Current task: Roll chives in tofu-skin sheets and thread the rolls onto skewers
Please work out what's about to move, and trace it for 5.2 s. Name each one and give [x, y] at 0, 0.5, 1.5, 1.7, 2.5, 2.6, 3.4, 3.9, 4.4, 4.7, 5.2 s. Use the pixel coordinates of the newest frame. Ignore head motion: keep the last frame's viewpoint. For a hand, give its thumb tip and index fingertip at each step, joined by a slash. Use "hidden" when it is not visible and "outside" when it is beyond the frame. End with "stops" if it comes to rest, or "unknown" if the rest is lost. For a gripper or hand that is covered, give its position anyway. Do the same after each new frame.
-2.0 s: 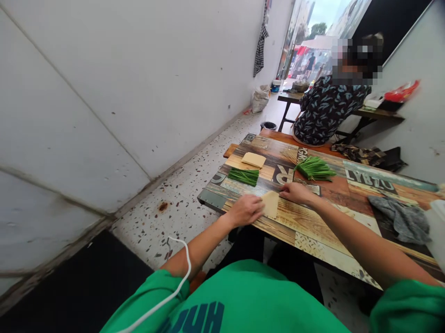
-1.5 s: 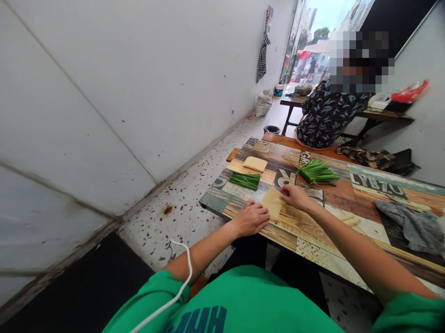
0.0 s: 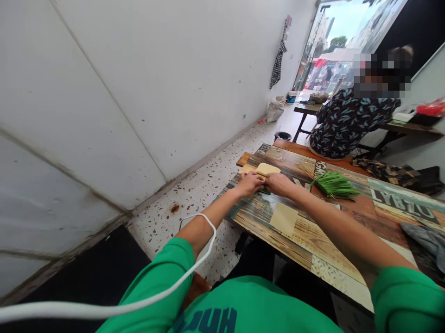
small bunch of chives: [265, 187] [271, 182] [273, 188] [274, 189] [286, 211] [287, 215] [283, 226] [283, 226] [283, 226] hidden hidden
left hand: [262, 188]/[264, 186] [269, 182]/[268, 184] [273, 187]/[274, 187] [274, 187]/[278, 188] [286, 212]/[285, 208] [286, 216]/[286, 211] [278, 226]/[279, 230] [282, 232]/[278, 232] [282, 224]/[279, 228] [279, 222]/[280, 223] [282, 227]/[281, 226]
right hand: [266, 187]/[266, 186] [277, 181]/[277, 182] [269, 190]/[273, 195] [271, 189]/[275, 191] [286, 210]/[293, 213] [290, 216]/[294, 218] [289, 230]/[283, 231] [286, 229]/[285, 233] [286, 228]/[284, 230] [286, 224]/[286, 229] [286, 223]/[287, 229]

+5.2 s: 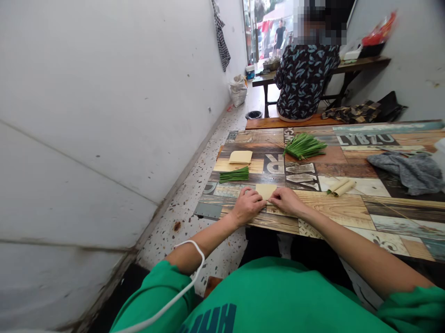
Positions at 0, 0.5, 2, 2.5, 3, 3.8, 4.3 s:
left hand: [266, 205]/[266, 204] [266, 200]/[263, 206] [266, 199]/[264, 200] [265, 197]/[265, 199] [267, 197]/[265, 198] [267, 191]/[265, 195] [265, 188]/[264, 194]
right hand: [269, 199]/[272, 204] [269, 202]/[269, 202] [267, 200]/[270, 205] [267, 198]/[267, 198] [267, 197]/[273, 200] [267, 195]/[267, 194] [267, 190]/[268, 193]

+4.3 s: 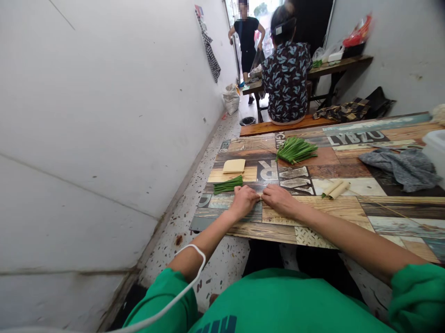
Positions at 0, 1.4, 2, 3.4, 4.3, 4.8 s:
tofu-skin sheet: [260, 196] [266, 193] [266, 194] [265, 195] [314, 192] [347, 190]
skewer with tofu-skin rolls: [336, 190] [306, 195] [281, 210] [270, 196] [303, 192] [328, 188]
left hand: [259, 196]/[259, 202] [264, 194]/[260, 199] [265, 194]/[261, 200] [274, 201]/[266, 192] [299, 194]/[295, 193] [237, 194]/[233, 185]
right hand: [262, 198]/[264, 200] [339, 209]/[333, 208] [308, 216]/[304, 220] [292, 204]/[292, 206] [292, 173]/[291, 176] [240, 168]/[242, 171]

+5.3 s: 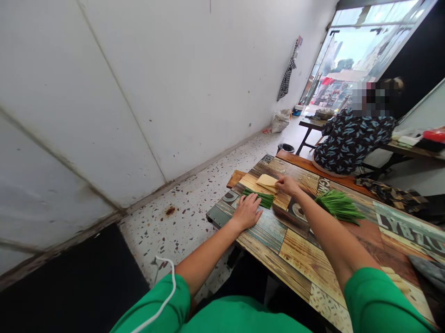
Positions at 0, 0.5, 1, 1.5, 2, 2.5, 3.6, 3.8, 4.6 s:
tofu-skin sheet: [268, 182] [270, 183] [297, 179] [287, 230] [290, 235] stops
small bunch of chives: hidden hidden hidden hidden hidden hidden [274, 198] [274, 199] [287, 210]
left hand: [262, 212]/[262, 200] [262, 212]/[262, 201] [261, 212]/[262, 200] [265, 219]/[271, 210] [281, 250]/[283, 244] [251, 214]/[255, 212] [272, 201]/[269, 206] [270, 199]/[268, 205] [285, 210]/[292, 211]
right hand: [277, 185]/[276, 187] [276, 188]/[278, 191] [302, 171]/[301, 174] [291, 218]/[287, 218] [282, 212]/[279, 212] [264, 202]/[264, 203] [280, 199]/[278, 198] [273, 202]/[273, 198] [284, 206]/[286, 207]

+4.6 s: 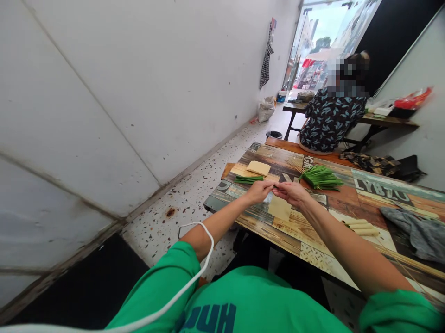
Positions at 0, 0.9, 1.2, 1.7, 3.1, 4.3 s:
small bunch of chives: [275, 186] [282, 211] stops
left hand: [273, 186]/[279, 186] [279, 212]/[280, 215] [278, 216]/[279, 218] [280, 220]/[278, 218] [277, 215]/[275, 213] [275, 214]/[278, 216]
right hand: [271, 183]/[274, 184] [285, 215]/[282, 218] [281, 219]/[282, 221] [282, 215]/[283, 220] [284, 217]/[284, 220] [282, 214]/[280, 218]

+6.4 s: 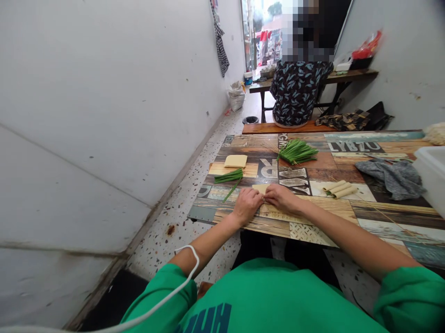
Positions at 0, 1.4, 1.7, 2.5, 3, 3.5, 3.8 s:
left hand: [264, 200]/[262, 199] [264, 199]/[261, 202] [262, 199]/[261, 202] [264, 197]/[262, 201] [264, 198]/[262, 202] [263, 196]/[261, 199] [260, 192]/[261, 196]

